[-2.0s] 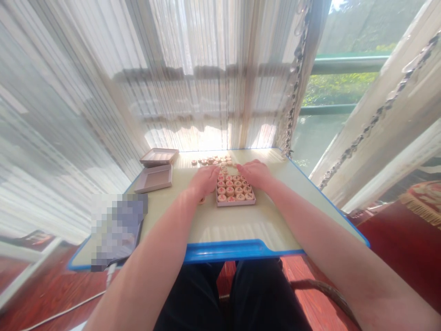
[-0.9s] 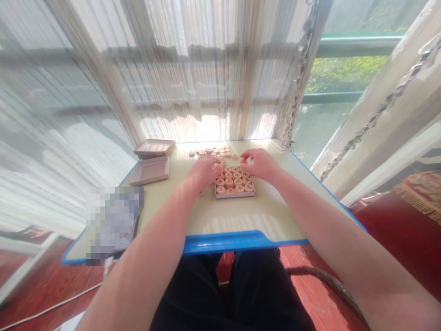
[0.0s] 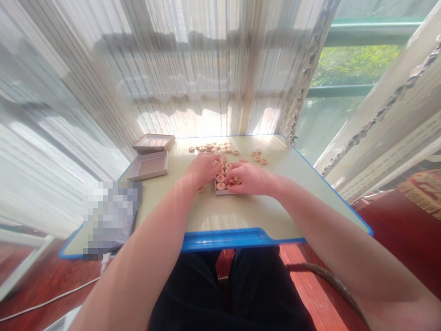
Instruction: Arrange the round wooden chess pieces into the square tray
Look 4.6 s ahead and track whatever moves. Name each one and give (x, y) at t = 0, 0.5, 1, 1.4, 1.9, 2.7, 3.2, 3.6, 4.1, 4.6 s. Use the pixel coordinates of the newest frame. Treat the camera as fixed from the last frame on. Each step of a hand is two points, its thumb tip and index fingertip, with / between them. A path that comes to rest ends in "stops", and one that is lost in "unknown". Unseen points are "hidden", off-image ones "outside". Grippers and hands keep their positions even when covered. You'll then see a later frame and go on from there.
left hand: (220, 163)/(220, 164) (220, 164)/(220, 163) (220, 164)/(220, 164) (218, 158)/(220, 157) (220, 162)/(220, 159) (221, 178)/(220, 177) (219, 171)/(217, 171) (220, 171)/(217, 170) (213, 162)/(215, 161) (215, 163)/(218, 162)
right hand: (230, 188)/(228, 186) (233, 186)/(229, 185) (233, 186)/(230, 186) (241, 162)/(238, 164) (243, 156)/(242, 161) (244, 157)/(242, 159) (245, 156)/(243, 157) (244, 158)/(241, 160) (245, 164)/(241, 163) (245, 163)/(244, 163)

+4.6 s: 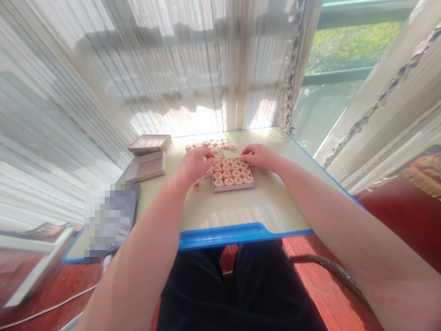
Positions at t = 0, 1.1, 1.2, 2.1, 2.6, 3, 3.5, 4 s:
left hand: (211, 160)/(215, 159) (211, 160)/(215, 158) (210, 160)/(215, 157) (215, 161)/(218, 159) (211, 161)/(220, 158) (207, 161)/(216, 158) (206, 157)/(215, 155) (204, 147)/(208, 150)
right hand: (242, 158)/(242, 158) (243, 158)/(242, 158) (243, 157)/(242, 158) (235, 160)/(232, 160) (237, 158)/(233, 159) (245, 148)/(240, 148) (254, 142)/(248, 141) (251, 145)/(256, 142)

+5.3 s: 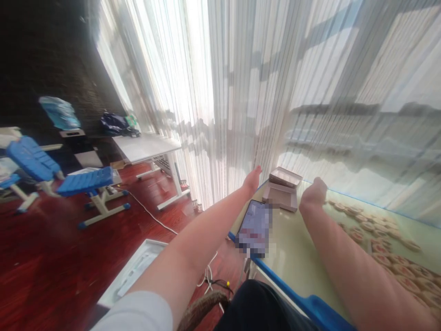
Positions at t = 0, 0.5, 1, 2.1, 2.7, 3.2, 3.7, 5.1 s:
square tray filled with round wooden chess pieces: (410, 276) (410, 276) (410, 276) (410, 276) (410, 276) (426, 308) outside outside
square printed chess box lid: (285, 176) (285, 176) (285, 174) (440, 266) (409, 277) (421, 292) outside outside
left hand: (257, 166)/(262, 170) (268, 167)/(274, 171) (268, 165)/(270, 170) (393, 246)/(394, 246) (380, 263)/(372, 262) (389, 274)/(376, 271) (415, 294)/(416, 296) outside

